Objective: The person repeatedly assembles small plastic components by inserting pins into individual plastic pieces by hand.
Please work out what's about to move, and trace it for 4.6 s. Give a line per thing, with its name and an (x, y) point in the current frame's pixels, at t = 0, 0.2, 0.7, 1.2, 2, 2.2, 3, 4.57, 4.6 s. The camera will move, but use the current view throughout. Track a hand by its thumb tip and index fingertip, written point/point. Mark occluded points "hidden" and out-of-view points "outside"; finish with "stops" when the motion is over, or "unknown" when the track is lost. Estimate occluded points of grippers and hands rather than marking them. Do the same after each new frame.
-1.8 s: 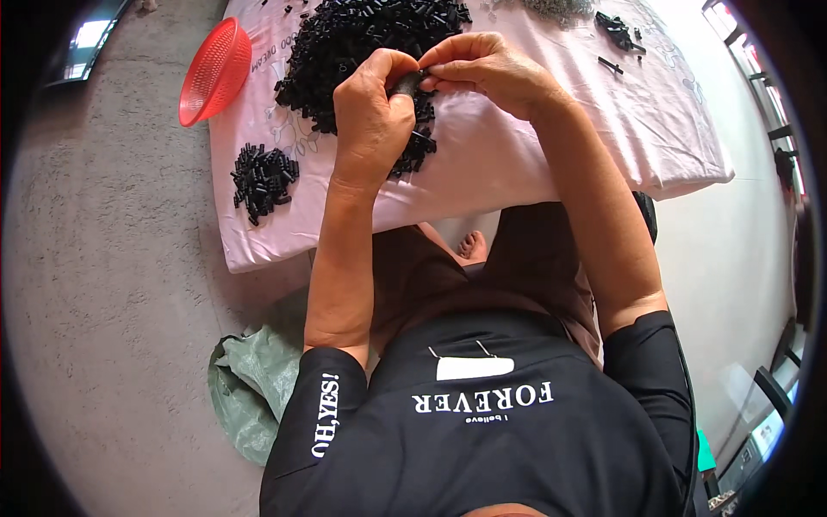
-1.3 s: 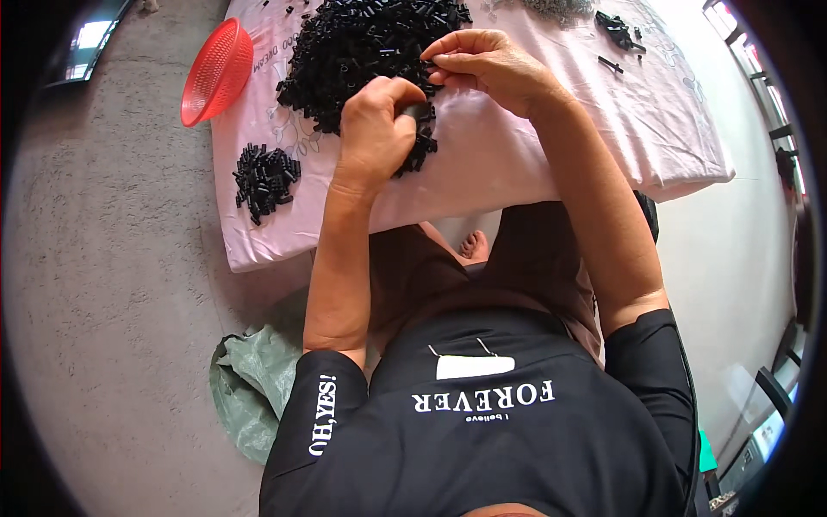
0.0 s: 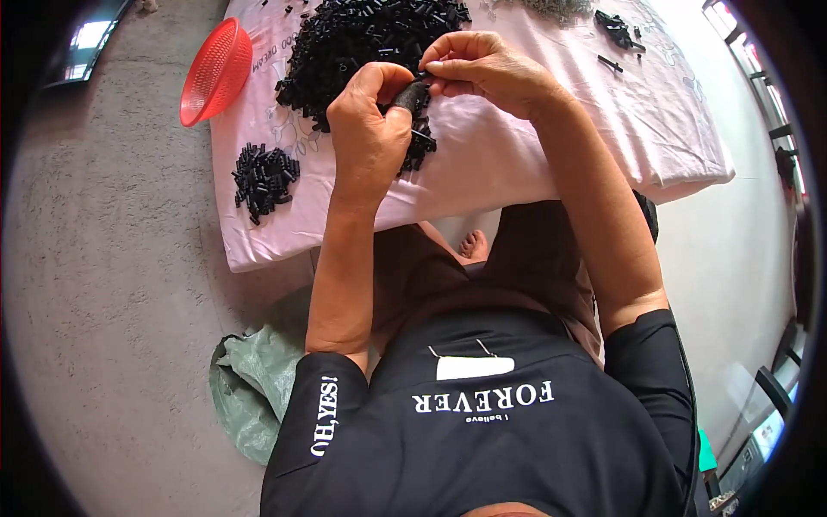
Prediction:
left hand: (400, 102)/(407, 82) (397, 102)/(406, 80) (393, 103)/(405, 83) (392, 104)/(404, 82) (387, 109)/(402, 86) (393, 106)/(402, 82) (401, 107)/(400, 84) (414, 106)/(430, 74) (414, 107)/(431, 74)
right hand: (428, 66)/(421, 67) (428, 65)/(419, 67) (426, 69)/(419, 70) (433, 57)/(415, 51) (431, 65)/(418, 62) (431, 63)/(417, 60) (430, 62)/(413, 51) (432, 84)/(420, 68) (432, 85)/(419, 68)

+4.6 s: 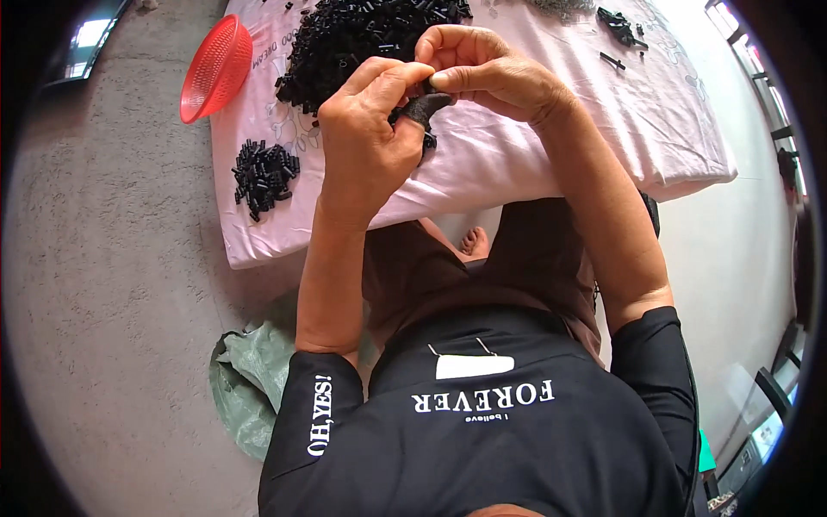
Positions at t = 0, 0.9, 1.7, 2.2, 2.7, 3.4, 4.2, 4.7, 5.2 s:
left hand: (414, 103)/(431, 71) (289, 161)/(291, 144) (355, 130)/(360, 111) (368, 125)/(375, 108) (379, 85)/(386, 64) (362, 76)/(366, 59) (364, 89)/(374, 59) (369, 81)/(396, 53) (376, 104)/(395, 83)
right hand: (432, 81)/(420, 65) (442, 34)/(422, 29) (445, 25)/(441, 27) (442, 31)/(438, 33) (451, 27)/(446, 28) (448, 28)/(442, 30) (456, 30)/(443, 35) unknown

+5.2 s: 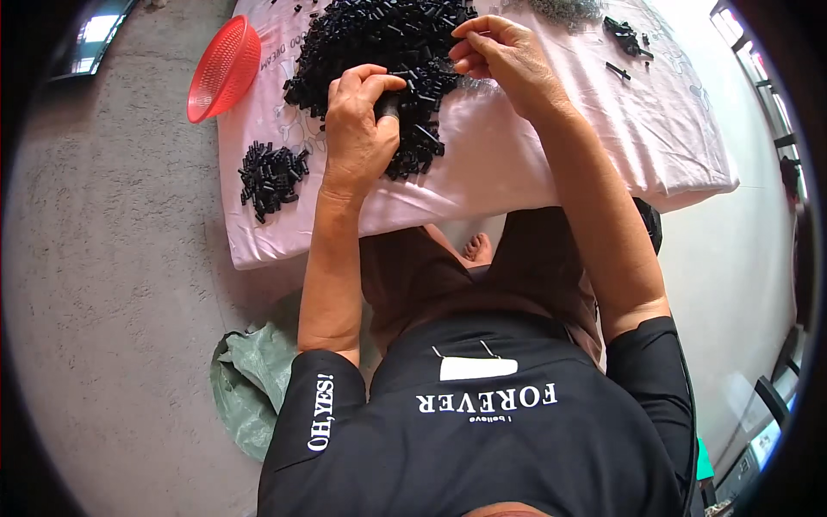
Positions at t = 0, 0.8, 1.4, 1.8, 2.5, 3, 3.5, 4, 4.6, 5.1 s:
small black plastic assembly: hidden hidden (423, 74) (430, 75) (465, 27) (472, 20) (471, 21) (453, 55) (436, 75) (441, 89)
left hand: (384, 108)/(403, 88) (397, 124)/(405, 101) (410, 103)/(416, 76) (412, 98)/(416, 80) (432, 99)/(444, 87) (456, 101)/(469, 87) (451, 117)/(463, 101) (429, 111)/(444, 90) (413, 102)/(422, 80) (405, 99)/(409, 79)

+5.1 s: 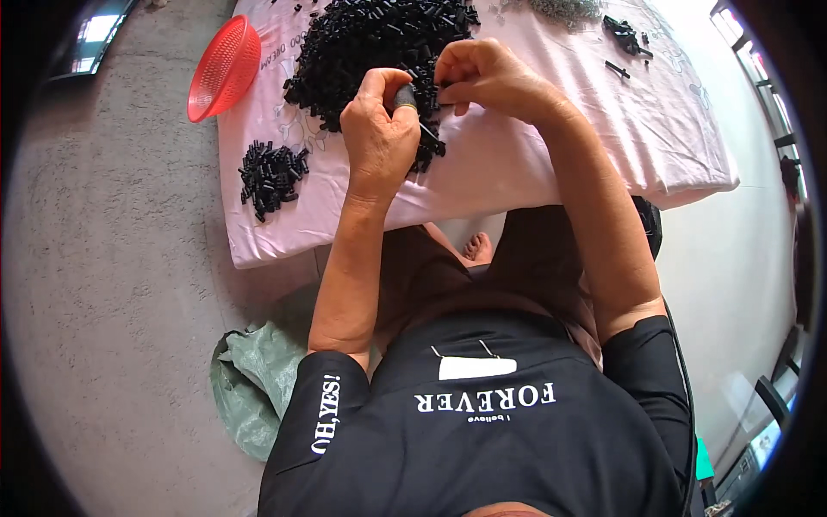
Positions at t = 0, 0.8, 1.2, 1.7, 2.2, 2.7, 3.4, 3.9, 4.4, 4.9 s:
small black plastic assembly: (439, 88) (421, 85) (425, 88) (434, 76) (442, 56) (439, 60) (436, 68) (439, 70) (424, 84) (423, 85)
left hand: (403, 98)/(407, 78) (400, 111)/(407, 82) (402, 115)/(410, 82) (412, 95)/(422, 69) (412, 110)/(425, 95) (412, 118)/(425, 103) (411, 121)/(423, 107) (396, 116)/(415, 89) (400, 110)/(406, 85) (405, 109)/(408, 87)
right hand: (439, 93)/(431, 80) (438, 86)/(422, 75) (432, 83)/(426, 84) (436, 72)/(426, 76) (448, 47)/(440, 50) (446, 51)/(441, 53) (440, 59)/(434, 61) (438, 63)/(432, 65) (437, 77)/(427, 75) (435, 78)/(424, 77)

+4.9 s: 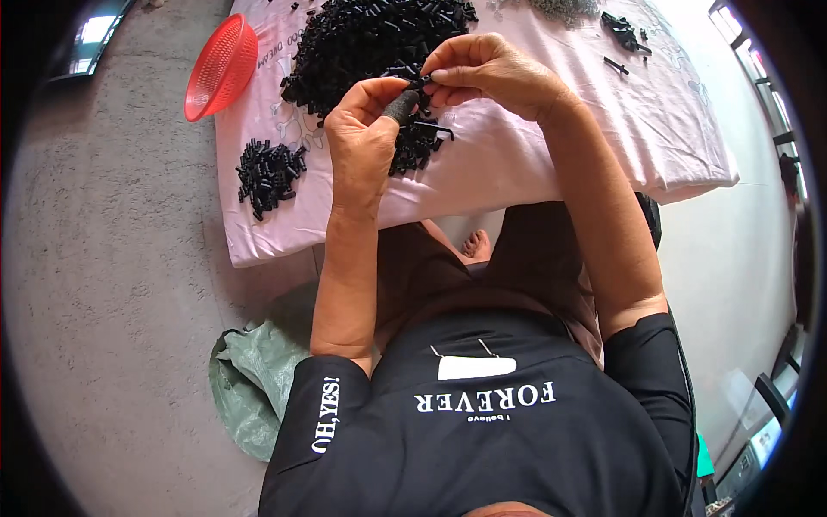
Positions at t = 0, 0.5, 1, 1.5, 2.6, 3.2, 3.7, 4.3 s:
small black plastic assembly: (421, 81) (423, 84) (422, 87) (417, 80) (423, 85) (424, 87) (426, 91) (429, 98)
left hand: (403, 106)/(406, 84) (407, 104)/(411, 87) (405, 108)/(414, 92) (405, 103)/(409, 87) (410, 111)/(409, 88) (406, 121)/(411, 102) (423, 113)/(419, 75) (427, 119)/(431, 83)

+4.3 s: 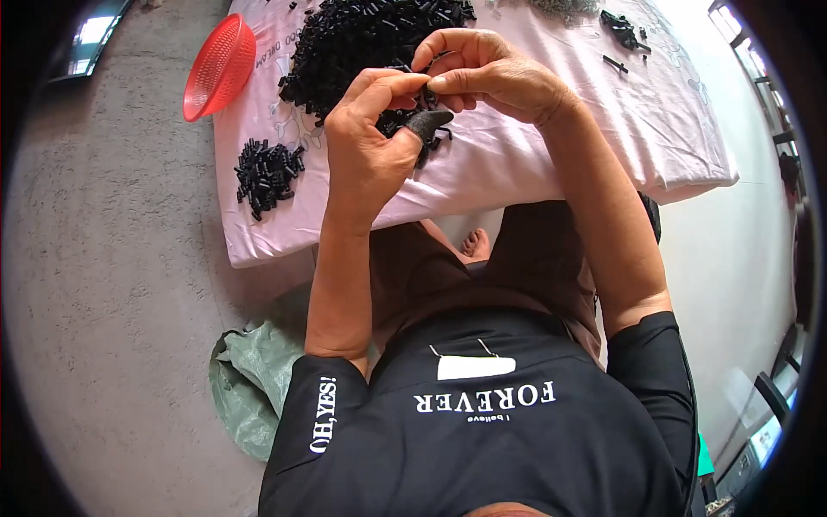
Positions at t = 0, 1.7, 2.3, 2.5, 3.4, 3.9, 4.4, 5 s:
small black plastic assembly: (428, 97) hidden (302, 146) stops
small black plastic assembly: hidden hidden hidden hidden hidden (428, 72) (430, 45) (423, 68)
left hand: (426, 117)/(430, 82) (333, 142)/(340, 120) (427, 106)/(440, 92) (431, 112)/(441, 104) (422, 109)/(436, 93) (409, 93)/(415, 71) (435, 115)/(440, 108) (391, 85)/(402, 63)
right hand: (433, 84)/(417, 74) (444, 37)/(435, 37) (445, 32)/(440, 33) (443, 32)/(443, 36) (442, 39)/(439, 41) (427, 63)/(427, 64) (441, 42)/(429, 40) (431, 64)/(417, 63)

